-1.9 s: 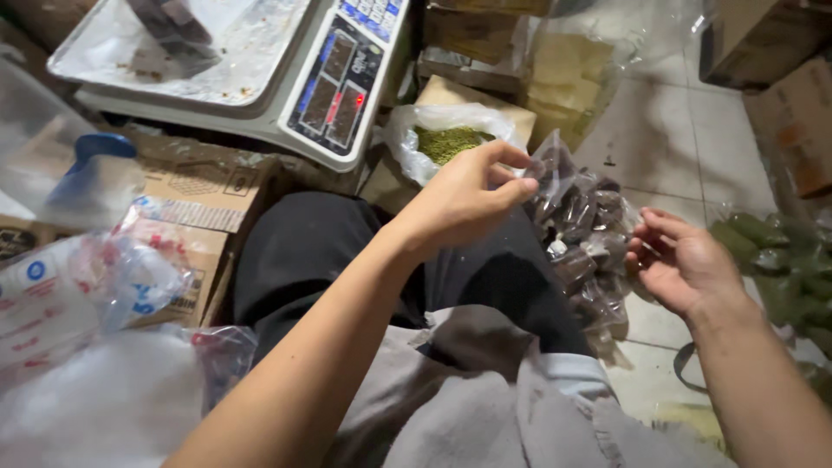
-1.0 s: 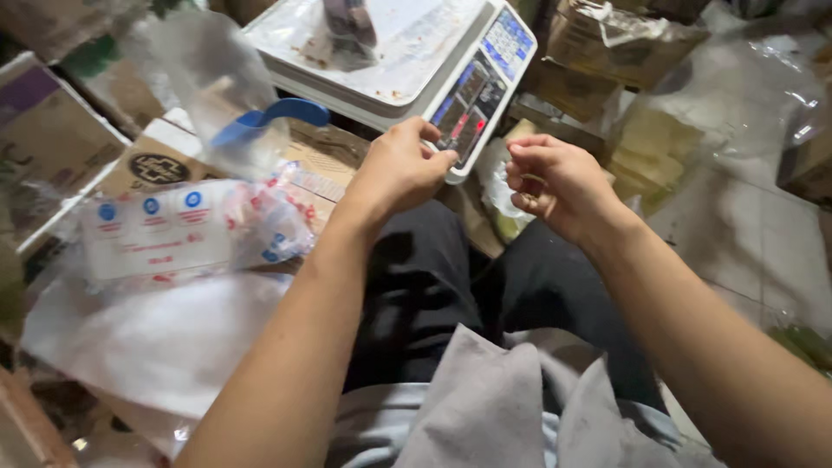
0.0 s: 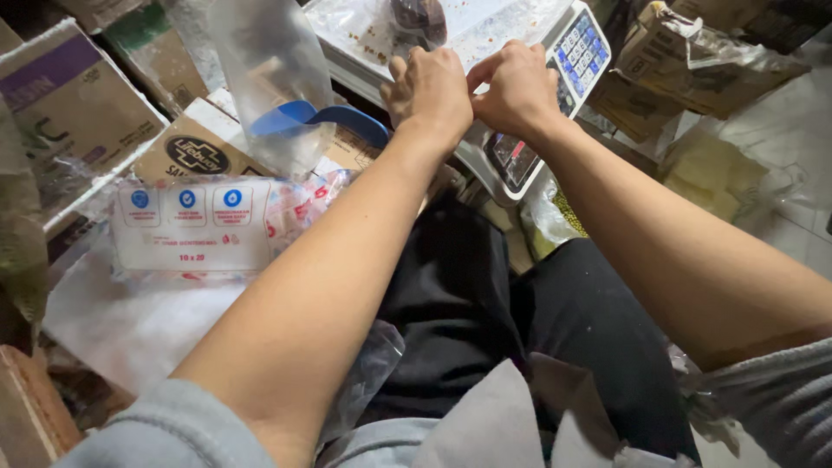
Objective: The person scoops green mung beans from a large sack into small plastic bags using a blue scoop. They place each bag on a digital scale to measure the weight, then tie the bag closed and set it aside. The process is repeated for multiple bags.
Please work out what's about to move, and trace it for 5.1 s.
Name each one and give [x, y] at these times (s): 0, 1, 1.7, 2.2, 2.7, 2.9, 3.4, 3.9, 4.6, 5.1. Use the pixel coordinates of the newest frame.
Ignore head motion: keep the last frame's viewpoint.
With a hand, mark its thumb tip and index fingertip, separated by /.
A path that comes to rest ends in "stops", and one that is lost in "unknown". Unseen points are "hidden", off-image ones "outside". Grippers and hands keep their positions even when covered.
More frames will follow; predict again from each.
left hand: [457, 97]/[447, 75] [439, 88]/[436, 74] [476, 56]/[466, 54] [596, 98]/[597, 87] [631, 135]/[643, 128] [635, 140]/[643, 132] [602, 165]/[595, 159] [458, 250]/[457, 227] [289, 219]/[294, 202] [285, 220]/[287, 205]
right hand: [473, 100]/[468, 91] [456, 47]/[458, 39] [475, 50]/[476, 47] [625, 132]/[622, 125] [672, 164]/[668, 162] [666, 181]/[657, 169] [616, 191]/[603, 183] [479, 235]/[467, 221] [325, 236]/[318, 229] [310, 233]/[323, 232]

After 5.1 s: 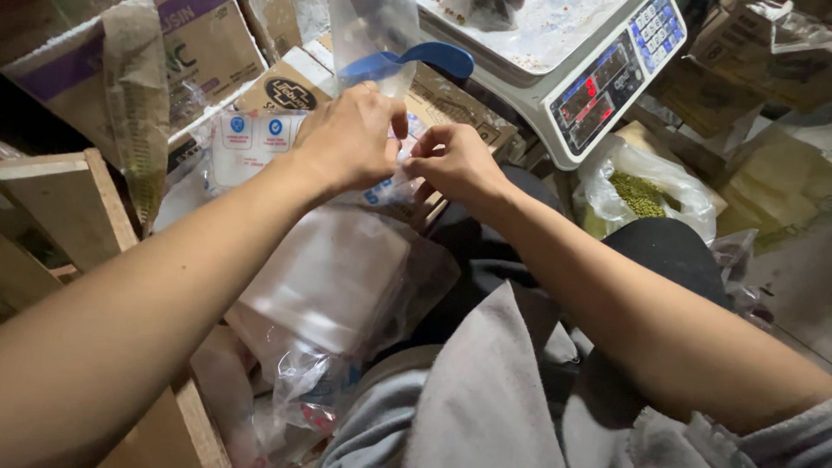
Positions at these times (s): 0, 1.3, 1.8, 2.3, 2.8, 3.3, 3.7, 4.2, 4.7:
small clear plastic bag: [406, 146] [645, 119] [671, 180] [674, 208] [647, 234] [629, 256] [631, 248] [638, 248] [635, 239]
left hand: [393, 145]/[394, 134] [562, 131]/[545, 131] [619, 165]/[588, 139] [686, 219]/[643, 190] [669, 207]/[643, 191] [661, 198]/[637, 182] [646, 219]/[629, 182] [645, 236]/[650, 222] [627, 216]/[649, 196]
right hand: [408, 165]/[417, 167] [767, 130]/[776, 125] [759, 197]/[809, 170] [686, 239]/[712, 201] [681, 232]/[703, 218] [668, 222]/[674, 214] [671, 248]/[654, 230] [644, 245]/[645, 233] [673, 230]/[650, 207]

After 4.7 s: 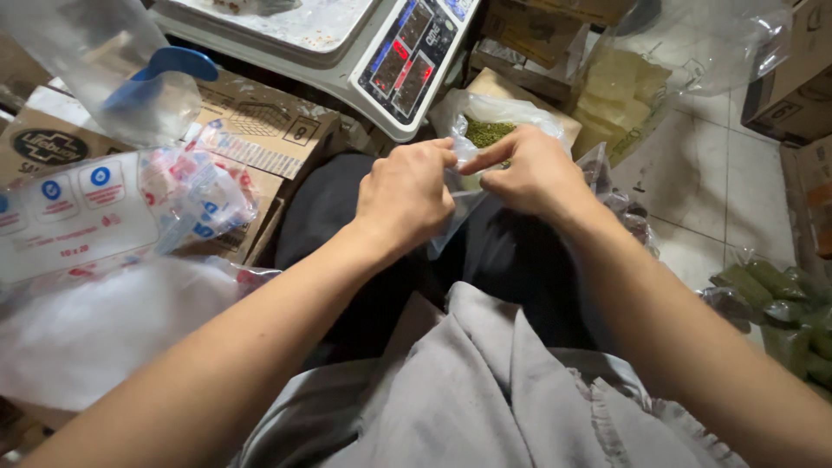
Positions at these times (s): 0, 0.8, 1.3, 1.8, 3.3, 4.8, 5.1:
blue plastic ladle: [151, 75] [151, 75] [157, 58] [270, 40] [266, 95] stops
translucent plastic scoop: [117, 68] [117, 68] [117, 68] [117, 68] [131, 68] [626, 20] [625, 81]
small clear plastic bag: [458, 202] [369, 184] [368, 186] [378, 193] [421, 249] [502, 165] [473, 158]
left hand: [436, 184]/[453, 156] [327, 165]/[340, 174] [309, 173]/[323, 160] [320, 180]/[336, 162] [367, 198]/[384, 197] [510, 114]/[506, 91] [511, 87]/[508, 72]
right hand: [488, 181]/[465, 165] [187, 46]/[234, 77] [220, 17]/[223, 39] [340, 19]/[336, 34] [184, 86]/[214, 96] [636, 51]/[604, 40] [624, 102]/[617, 124]

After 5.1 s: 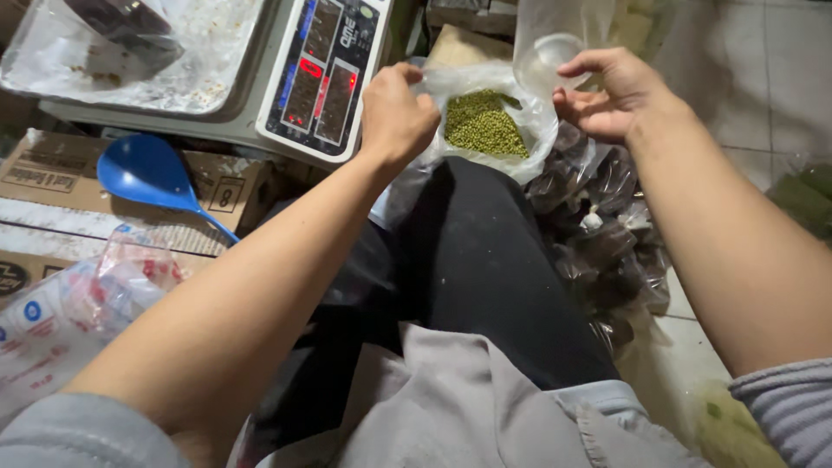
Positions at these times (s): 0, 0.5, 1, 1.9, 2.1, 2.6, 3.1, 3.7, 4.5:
translucent plastic scoop: [562, 42] [524, 90] [534, 65] [479, 111] [481, 114] [488, 110] [509, 76] [532, 12] [495, 97]
small clear plastic bag: [403, 182] [408, 90] [399, 80] [419, 67] [412, 64] [418, 59] [421, 126] [411, 103] [410, 121]
left hand: [421, 93]/[416, 73] [437, 119]/[418, 117] [433, 111]/[421, 115] [448, 104]/[444, 103] [439, 96]/[432, 98] [425, 71]/[423, 86] [428, 69]/[429, 55] [415, 30]/[427, 23] [410, 61]/[413, 38]
right hand: [564, 70]/[570, 87] [519, 101]/[591, 67] [498, 86]/[533, 14] [456, 118]/[503, 102] [464, 103]/[492, 109] [508, 112]/[517, 111] [549, 72]/[558, 70] outside [528, 115]/[531, 104]

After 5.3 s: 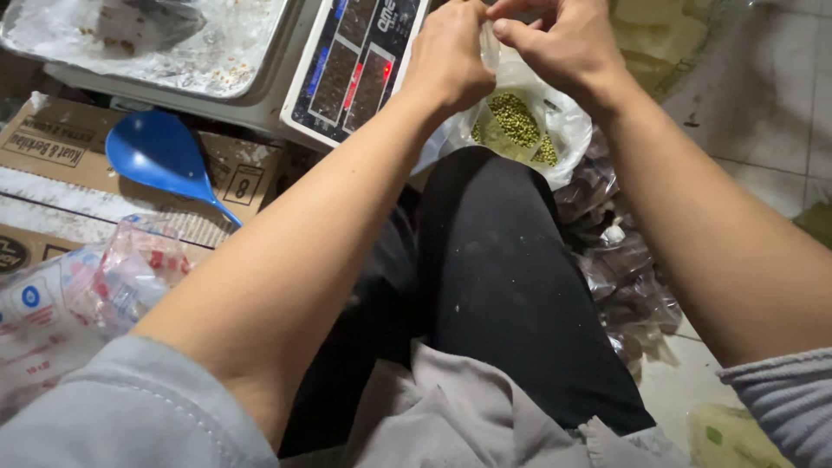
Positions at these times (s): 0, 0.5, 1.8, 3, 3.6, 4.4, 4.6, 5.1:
translucent plastic scoop: [517, 120] [517, 120] [517, 120] [523, 128] [580, 49] [702, 41] [713, 36] [705, 26]
small clear plastic bag: [462, 110] [478, 114] [464, 106] [467, 107] [456, 91] [461, 110] [463, 113] [476, 112]
left hand: [484, 56]/[488, 19] [501, 45]/[495, 27] [450, 68]/[457, 41] [445, 83]/[444, 56] [443, 69]/[445, 48] [520, 68]/[511, 20] [526, 71]/[518, 39] [530, 63]/[527, 33]
right hand: [501, 28]/[498, 14] [530, 43]/[507, 43] [578, 38]/[577, 24] [529, 152]/[546, 151] [614, 56]/[647, 68] outside outside outside

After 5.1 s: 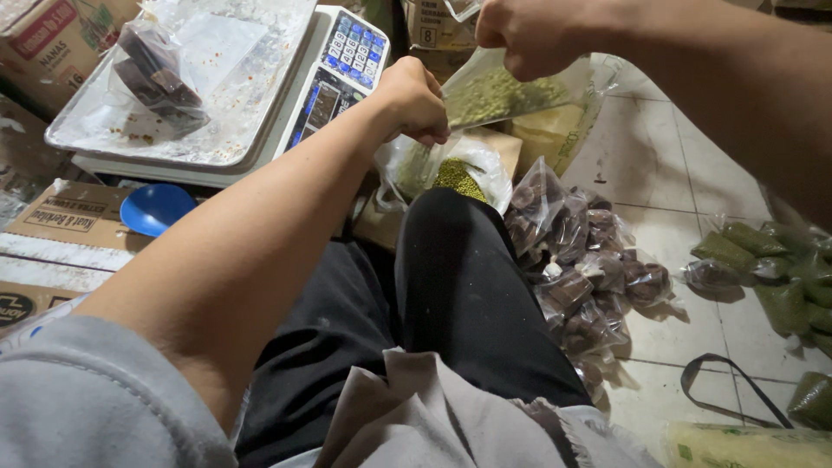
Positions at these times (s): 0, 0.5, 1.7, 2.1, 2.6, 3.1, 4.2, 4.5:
translucent plastic scoop: [514, 88] [503, 75] [474, 166] [433, 160] [424, 155] [438, 150] [446, 104] [457, 110]
small clear plastic bag: [416, 166] [425, 163] [329, 58] [207, 95] [207, 92] [204, 91] [201, 81] [201, 81]
left hand: [446, 130]/[442, 113] [447, 128]/[439, 100] outside outside outside outside [404, 106]/[399, 96] [421, 120]/[415, 105]
right hand: [524, 54]/[510, 58] [502, 41]/[492, 37] [496, 162]/[513, 160] [457, 161]/[481, 163] [446, 161]/[470, 164] [455, 158]/[472, 156] [488, 111]/[519, 74] [497, 119]/[522, 111]

